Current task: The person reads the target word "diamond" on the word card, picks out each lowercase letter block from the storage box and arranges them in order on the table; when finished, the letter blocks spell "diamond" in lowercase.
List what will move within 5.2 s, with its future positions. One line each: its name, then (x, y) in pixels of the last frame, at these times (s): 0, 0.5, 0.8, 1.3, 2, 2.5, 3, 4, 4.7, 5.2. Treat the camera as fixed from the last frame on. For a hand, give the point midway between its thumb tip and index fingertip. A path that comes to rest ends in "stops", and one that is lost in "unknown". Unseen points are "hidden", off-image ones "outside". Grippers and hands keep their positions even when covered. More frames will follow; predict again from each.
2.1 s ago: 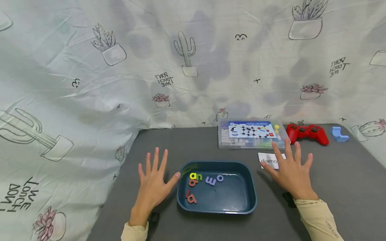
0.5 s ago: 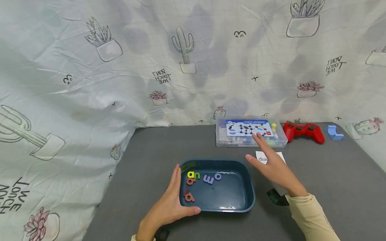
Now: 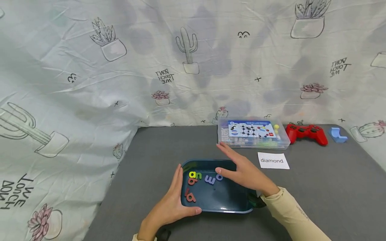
red-brown letter d block: (191, 197) (191, 197) (191, 197) (191, 197) (191, 198) (193, 196) (196, 194) (218, 174) (239, 168) (250, 168)
right hand: (215, 159) (196, 171) (191, 179) (187, 197) (189, 207) (188, 206) (192, 200) (213, 173) (238, 165) (246, 166)

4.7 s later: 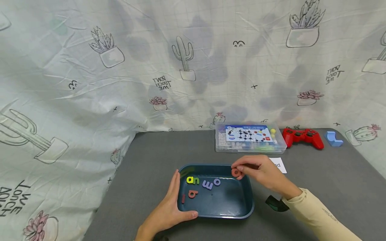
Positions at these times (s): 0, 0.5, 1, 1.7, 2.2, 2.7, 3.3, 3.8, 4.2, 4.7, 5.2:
red-brown letter d block: (236, 173) (246, 172) (255, 175) (261, 179) stops
right hand: (234, 170) (242, 171) (252, 175) (259, 181) (259, 182) (258, 182) (258, 182) (259, 171) (250, 154) (225, 157) (205, 167)

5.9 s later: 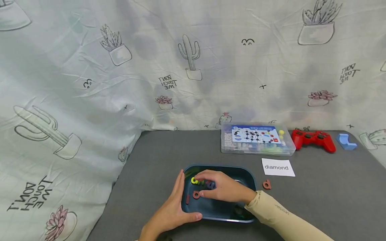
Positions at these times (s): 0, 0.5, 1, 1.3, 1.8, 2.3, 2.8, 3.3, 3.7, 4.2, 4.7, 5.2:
dark red letter i block: (188, 199) (188, 199) hidden hidden hidden hidden hidden (213, 194) (221, 179) (233, 174) (248, 170) (258, 174)
right hand: (195, 188) (185, 203) (185, 209) (187, 210) (184, 210) (189, 206) (204, 200) (213, 196) (220, 178) (233, 171) (248, 168) (259, 173)

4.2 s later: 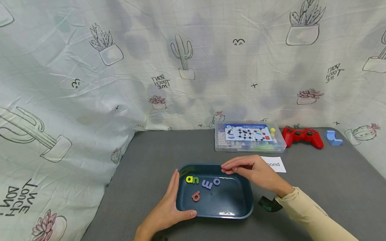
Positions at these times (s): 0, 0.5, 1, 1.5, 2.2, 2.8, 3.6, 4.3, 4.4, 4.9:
dark red letter i block: (227, 171) (241, 167) (251, 171) (262, 171) (270, 172) (269, 176) (265, 179) stops
right hand: (227, 169) (241, 166) (252, 170) (262, 168) (268, 171) (268, 178) (264, 181) (263, 180) (263, 181) (268, 161)

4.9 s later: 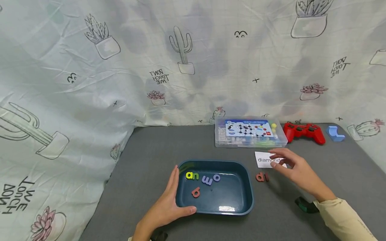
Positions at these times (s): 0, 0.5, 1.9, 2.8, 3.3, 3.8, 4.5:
right hand: (269, 159) (258, 139) (187, 169) (182, 182) (184, 186) (186, 187) (184, 184)

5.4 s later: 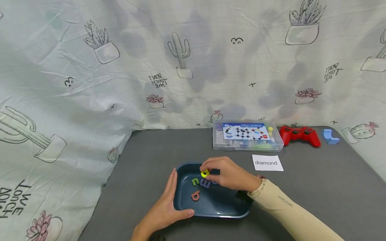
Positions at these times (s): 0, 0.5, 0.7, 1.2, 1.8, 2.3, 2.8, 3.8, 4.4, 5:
yellow letter a block: (205, 173) (218, 171) (223, 170) (236, 169) (253, 170) (265, 174) (269, 177) (270, 180) stops
right hand: (201, 177) (215, 175) (220, 174) (233, 173) (250, 173) (262, 177) (267, 180) (268, 183) (270, 183) (269, 174)

